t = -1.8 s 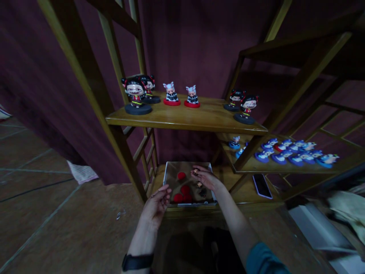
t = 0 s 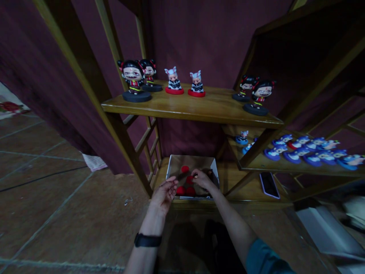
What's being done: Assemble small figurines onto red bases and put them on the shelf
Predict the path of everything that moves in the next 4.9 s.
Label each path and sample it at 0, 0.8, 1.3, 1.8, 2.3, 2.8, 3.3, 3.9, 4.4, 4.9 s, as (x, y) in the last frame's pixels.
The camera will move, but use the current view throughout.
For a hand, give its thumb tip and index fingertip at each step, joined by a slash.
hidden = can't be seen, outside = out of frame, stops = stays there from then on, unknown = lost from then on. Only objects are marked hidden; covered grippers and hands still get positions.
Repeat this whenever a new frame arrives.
small black-haired figurine: hidden (191, 175) (208, 164) (187, 175) (184, 177) (182, 180) (182, 179) (181, 179) (171, 182) (177, 182)
round red base: (190, 180) (177, 181) (178, 181) (179, 182) (177, 182) (175, 185) (174, 185) (175, 185) (175, 184) (177, 182)
right hand: (191, 181)/(191, 177) (192, 174)/(190, 169) (208, 165)/(208, 160) (186, 179)/(187, 171) (184, 180)/(185, 173) (182, 183)/(182, 176) (181, 183)/(182, 177) (181, 183)/(179, 175) stops

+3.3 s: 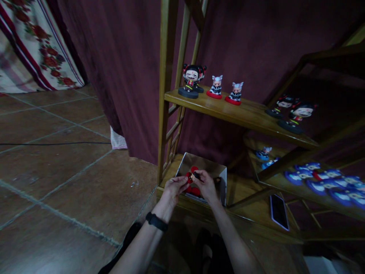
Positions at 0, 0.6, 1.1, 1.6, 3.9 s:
small black-haired figurine: (194, 176) (194, 175) (184, 175) (190, 176) (190, 175)

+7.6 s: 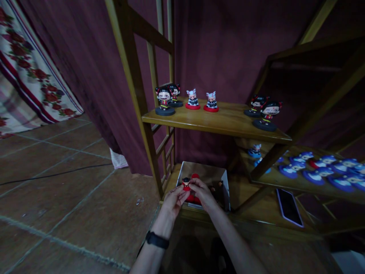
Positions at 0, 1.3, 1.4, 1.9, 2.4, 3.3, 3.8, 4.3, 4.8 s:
small black-haired figurine: (186, 181) (185, 181) (184, 182) (186, 184) (185, 184) (189, 180) (192, 183) (197, 204) (208, 234)
round red base: (187, 187) (187, 187) (188, 187) (188, 189) (188, 189) (188, 185) (191, 187) (196, 210) (207, 248)
left hand: (184, 187)/(184, 186) (184, 187)/(184, 184) (184, 188)/(184, 184) (186, 189)/(184, 186) (186, 190)/(184, 187) (184, 188)/(183, 183) (186, 192)/(184, 184) (192, 213)/(192, 203) outside/(206, 235)
right hand: (190, 185)/(189, 184) (192, 187)/(190, 180) (191, 187)/(189, 181) (190, 187)/(189, 182) (189, 188)/(189, 182) (188, 191)/(187, 183) (189, 194)/(188, 186) (191, 217)/(190, 204) (201, 266)/(200, 236)

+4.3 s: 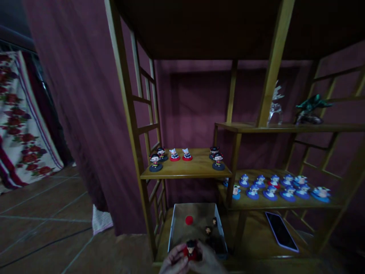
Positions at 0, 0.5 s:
small black-haired figurine: (191, 247) (196, 263)
round red base: (191, 254) outside
left hand: (187, 258)/(187, 247) outside/(194, 264)
right hand: (187, 263)/(186, 249) outside/(192, 272)

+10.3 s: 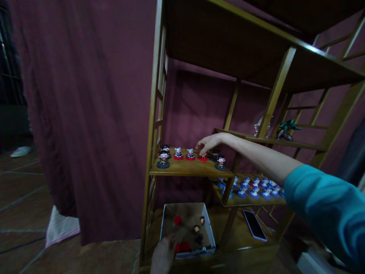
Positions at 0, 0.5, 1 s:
right hand: (201, 158)/(196, 152) (195, 163)/(191, 158) (193, 163)/(192, 158)

